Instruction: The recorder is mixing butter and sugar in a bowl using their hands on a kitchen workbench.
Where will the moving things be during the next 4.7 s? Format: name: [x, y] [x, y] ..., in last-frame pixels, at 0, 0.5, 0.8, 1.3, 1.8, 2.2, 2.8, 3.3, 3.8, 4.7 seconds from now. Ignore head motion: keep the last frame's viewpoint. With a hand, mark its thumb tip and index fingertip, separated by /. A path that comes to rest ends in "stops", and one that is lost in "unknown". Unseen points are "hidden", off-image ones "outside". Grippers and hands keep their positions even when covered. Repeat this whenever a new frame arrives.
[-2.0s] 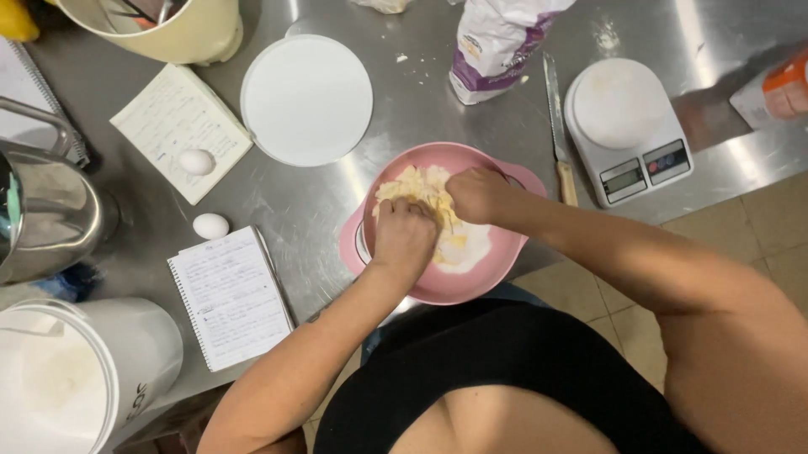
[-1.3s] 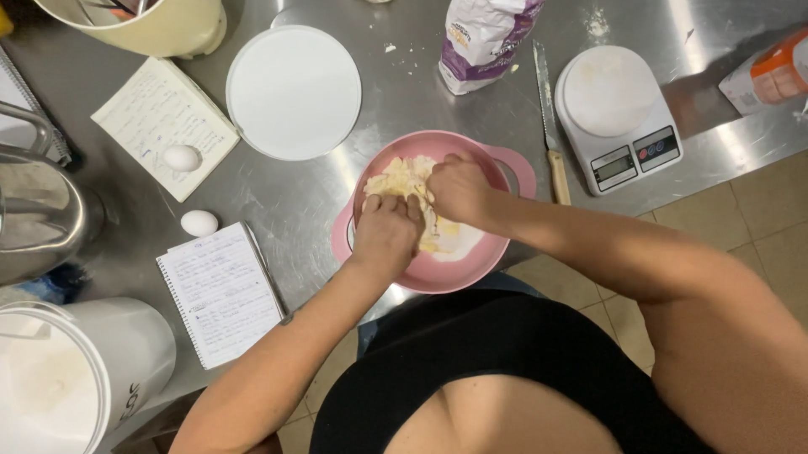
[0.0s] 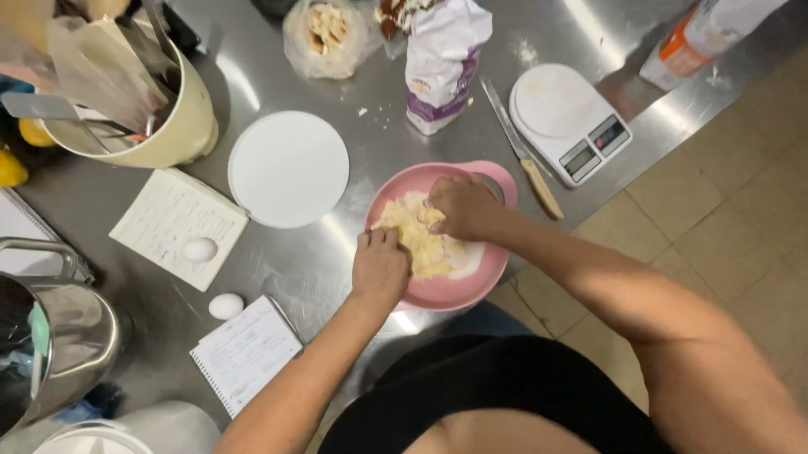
pink bowl with two handles: [438, 236] [436, 238] [439, 234] [443, 230] [445, 227] [447, 229] [438, 227] [421, 215] [438, 222] [437, 217]
pale yellow butter and sugar mixture: [420, 238] [422, 248] [431, 242] [438, 245] [439, 243] [438, 255] [424, 250] [407, 234] [431, 237] [428, 235]
left hand: [411, 266]/[402, 252] [424, 276]/[410, 261] [428, 268]/[417, 242] [432, 259]/[411, 217] [434, 258]/[414, 217] [441, 266]/[417, 219] [415, 269]/[411, 224] [403, 206]/[391, 188] [419, 248]/[403, 230] [413, 229]/[411, 202]
right hand: [432, 234]/[436, 211] [425, 234]/[424, 227] [446, 220]/[459, 208] [426, 191]/[443, 212] [436, 211]/[458, 216] [423, 207]/[441, 222] [430, 233]/[458, 228] [422, 215]/[442, 220] [435, 207]/[453, 202] [435, 233]/[440, 208]

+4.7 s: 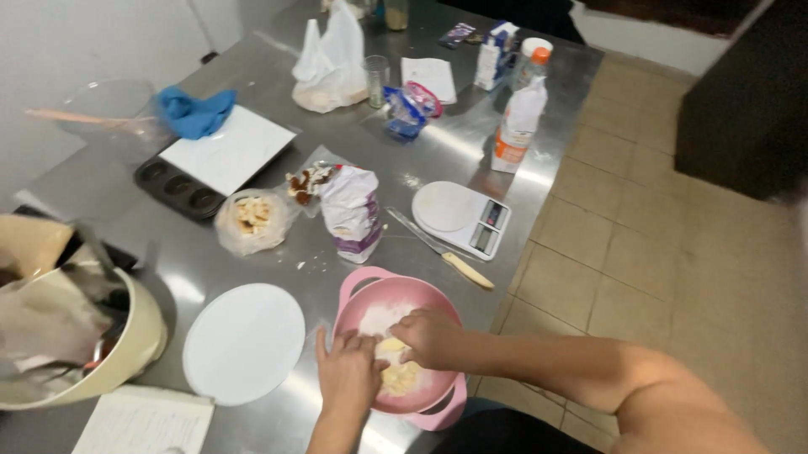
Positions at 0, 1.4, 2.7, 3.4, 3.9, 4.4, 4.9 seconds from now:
pale yellow butter and sugar mixture: [396, 364] [407, 358] [412, 364] [411, 368] [413, 370] [417, 366] [413, 376]
left hand: [381, 364]/[373, 340] [405, 350]/[392, 324] [390, 349]/[393, 340] [387, 365]/[388, 350] [405, 371]/[392, 346] [396, 375]/[392, 357] [385, 376]/[383, 364]
right hand: [402, 360]/[399, 336] [409, 346]/[420, 324] [408, 338]/[412, 324] [402, 359]/[411, 343] [401, 356]/[402, 341] [419, 373]/[399, 324] [402, 363]/[398, 351]

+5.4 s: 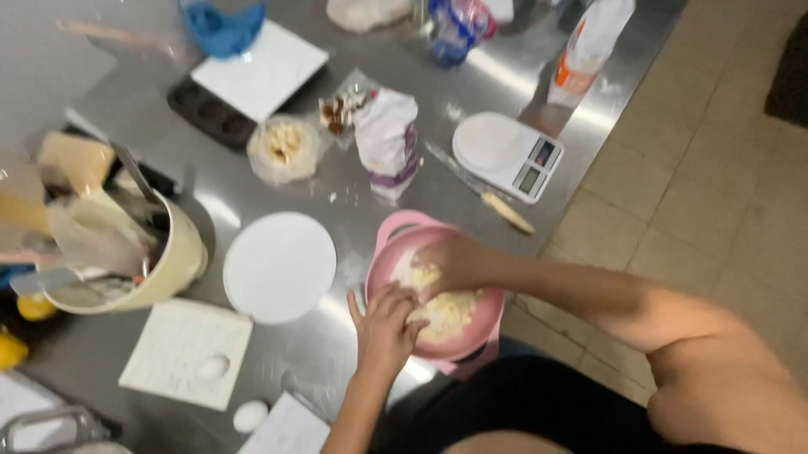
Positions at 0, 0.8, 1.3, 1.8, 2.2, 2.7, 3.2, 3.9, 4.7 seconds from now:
left hand: [431, 328]/[419, 310] [429, 330]/[423, 326] [431, 330]/[412, 309] [435, 320]/[423, 302] [435, 318]/[420, 294] [438, 310]/[428, 295] [449, 304]/[429, 289] [439, 299]/[432, 292] [434, 298]/[427, 290]
right hand: [425, 306]/[422, 270] [428, 274]/[406, 270] [446, 279]/[440, 277] [449, 313]/[444, 292] [452, 307]/[447, 287] [456, 306]/[446, 284] [455, 293]/[448, 278] [453, 292]/[453, 283] [453, 298]/[447, 286]

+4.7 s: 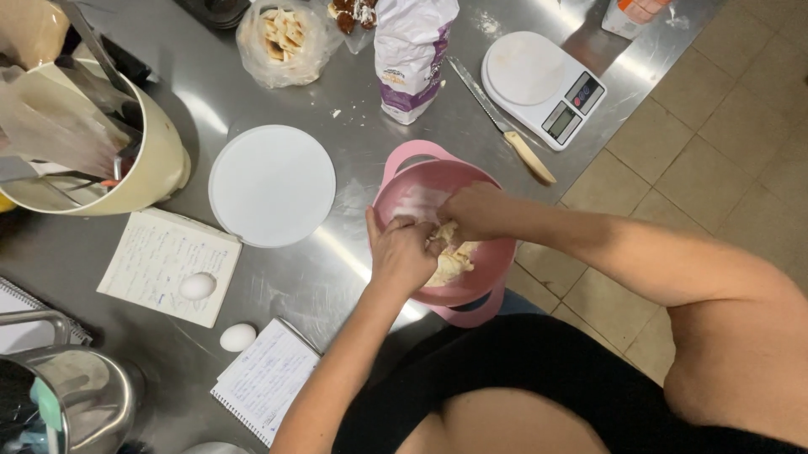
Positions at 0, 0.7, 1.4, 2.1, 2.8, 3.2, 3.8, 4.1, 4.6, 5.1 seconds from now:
pale yellow butter and sugar mixture: [449, 256] [450, 255] [443, 255] [439, 255] [438, 269] [438, 269] [438, 269] [438, 269] [436, 263] [439, 261]
left hand: [438, 243]/[431, 233] [441, 245]/[440, 236] [433, 264]/[428, 250] [433, 273]/[420, 237] [444, 258]/[436, 242] [440, 256]/[438, 246] [436, 251]/[435, 243] [427, 254]/[425, 246] [427, 272]/[416, 241] [419, 265]/[408, 252]
right hand: [457, 244]/[451, 230] [468, 242]/[462, 228] [457, 225]/[438, 210] [434, 226]/[441, 214] [434, 278]/[416, 203] [431, 275]/[399, 209] [427, 245]/[397, 201] [432, 231]/[412, 198] [443, 270]/[447, 237] [434, 238]/[436, 212]

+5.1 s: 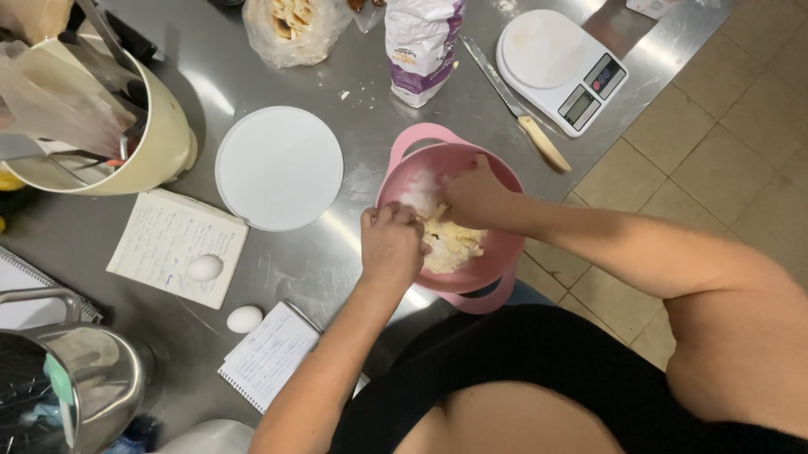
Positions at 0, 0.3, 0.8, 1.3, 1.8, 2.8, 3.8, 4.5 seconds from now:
pale yellow butter and sugar mixture: [449, 243] [441, 239] [447, 237] [447, 233] [451, 231] [459, 232] [458, 225] [452, 224]
left hand: [429, 247]/[418, 234] [421, 235]/[415, 223] [424, 252]/[414, 233] [441, 246]/[422, 203] [447, 239]/[439, 199] [444, 233]/[431, 210] [440, 221]/[435, 214] [450, 246]/[427, 212]
right hand: [445, 220]/[448, 193] [443, 262]/[445, 206] [440, 211]/[438, 200] [459, 251]/[455, 203] [449, 211]/[454, 198] [469, 212]/[469, 199] [479, 241]/[477, 210] [469, 236]/[478, 214]

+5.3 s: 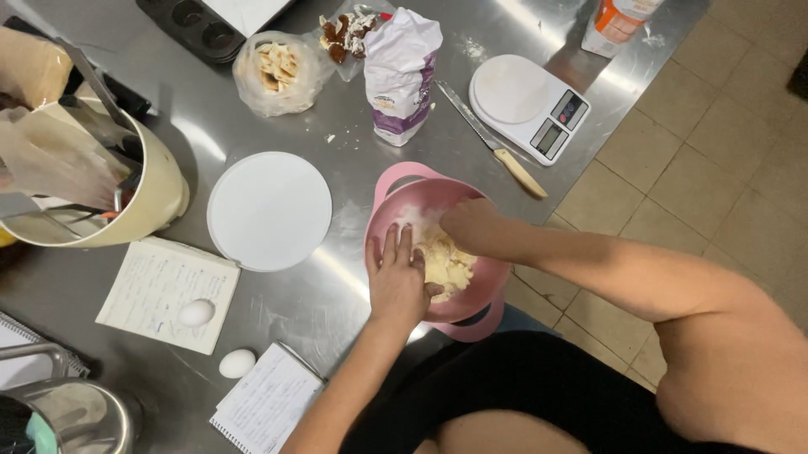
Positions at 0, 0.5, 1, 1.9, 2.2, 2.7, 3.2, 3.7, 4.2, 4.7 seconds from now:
pale yellow butter and sugar mixture: [443, 262] [442, 264] [441, 275] [436, 275] [438, 275] [440, 268] [438, 277] [437, 276] [440, 268] [438, 281]
left hand: [444, 287]/[417, 252] [424, 273]/[406, 242] [429, 276]/[384, 221] [432, 273]/[412, 242] [425, 271]/[407, 244] [432, 265]/[408, 239] [422, 266]/[409, 251] [413, 265]/[405, 242] [423, 295]/[408, 256] [411, 257]/[406, 240]
right hand: [460, 231]/[461, 229] [438, 219]/[447, 221] [392, 244]/[405, 240] [441, 250]/[433, 250] [439, 259]/[438, 239] [434, 255]/[432, 241] [426, 243]/[424, 241] [436, 246]/[439, 234] [435, 239]/[431, 225] [425, 283]/[430, 256]

